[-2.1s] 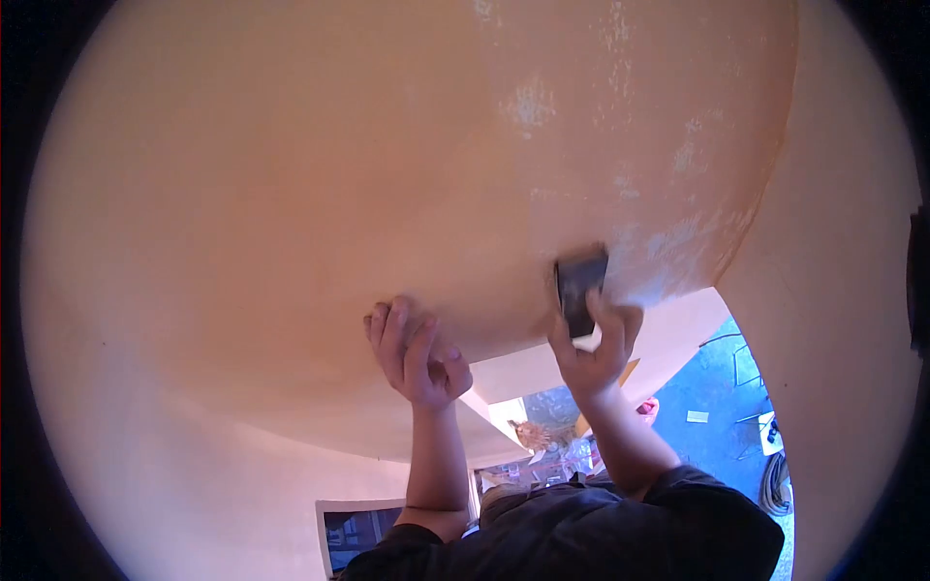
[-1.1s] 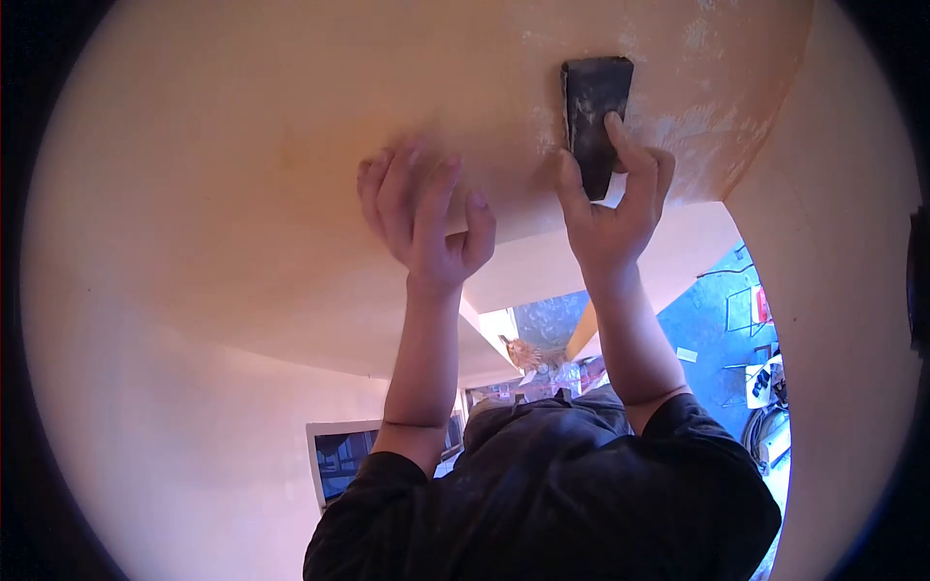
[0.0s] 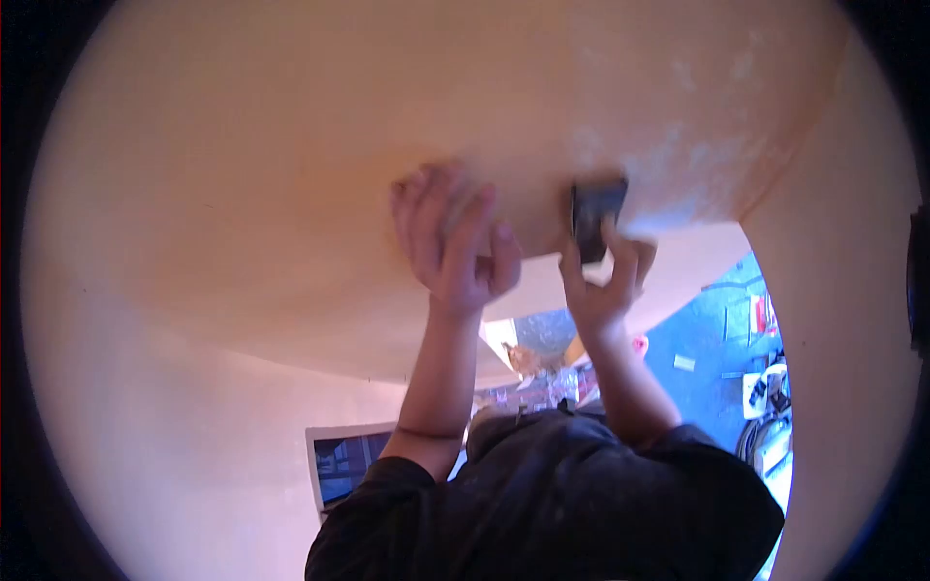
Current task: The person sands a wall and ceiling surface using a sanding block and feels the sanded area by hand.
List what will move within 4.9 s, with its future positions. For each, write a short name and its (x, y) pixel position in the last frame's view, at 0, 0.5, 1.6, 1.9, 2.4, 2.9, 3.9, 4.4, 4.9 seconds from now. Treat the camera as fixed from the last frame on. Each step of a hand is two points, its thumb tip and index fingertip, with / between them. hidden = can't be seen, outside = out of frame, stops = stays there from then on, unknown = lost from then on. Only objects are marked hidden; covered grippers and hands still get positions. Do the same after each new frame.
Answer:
black sanding block: (594, 216) (608, 200) (600, 139) (595, 174) (593, 225) (603, 192) (606, 176) (589, 191) (635, 7)
left hand: (500, 224)/(486, 187) (519, 213)/(511, 177) (524, 218)/(516, 178) (518, 215)/(512, 177) (495, 216)/(489, 182) (481, 219)/(482, 182) (473, 224)/(475, 196) (465, 240)/(462, 212) (486, 221)/(487, 203)
right hand: (567, 244)/(601, 221) (575, 227)/(616, 206) (588, 195)/(626, 160) (579, 209)/(614, 185) (567, 245)/(598, 224) (576, 226)/(611, 199) (573, 208)/(616, 185) (565, 230)/(606, 200) (597, 58)/(653, 4)

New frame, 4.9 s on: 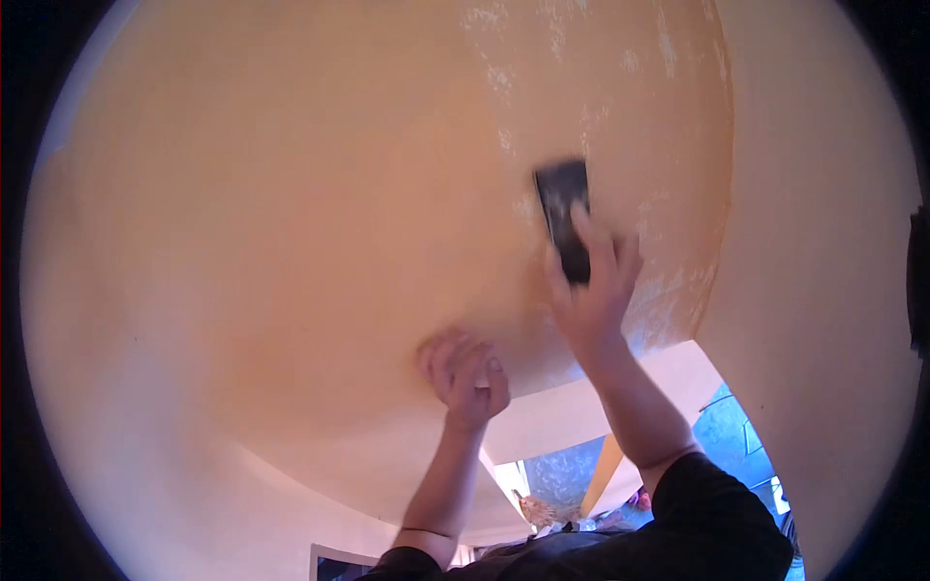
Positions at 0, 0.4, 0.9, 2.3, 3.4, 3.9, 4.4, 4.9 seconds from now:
black sanding block: (567, 216) (539, 37) outside hidden (550, 142) (578, 234) (592, 295) (591, 337)
left hand: (491, 358)/(491, 346) (458, 9)/outside outside outside outside unknown
right hand: (549, 253)/(575, 213) (531, 75)/(549, 32) outside outside (527, 154)/(557, 124) unknown

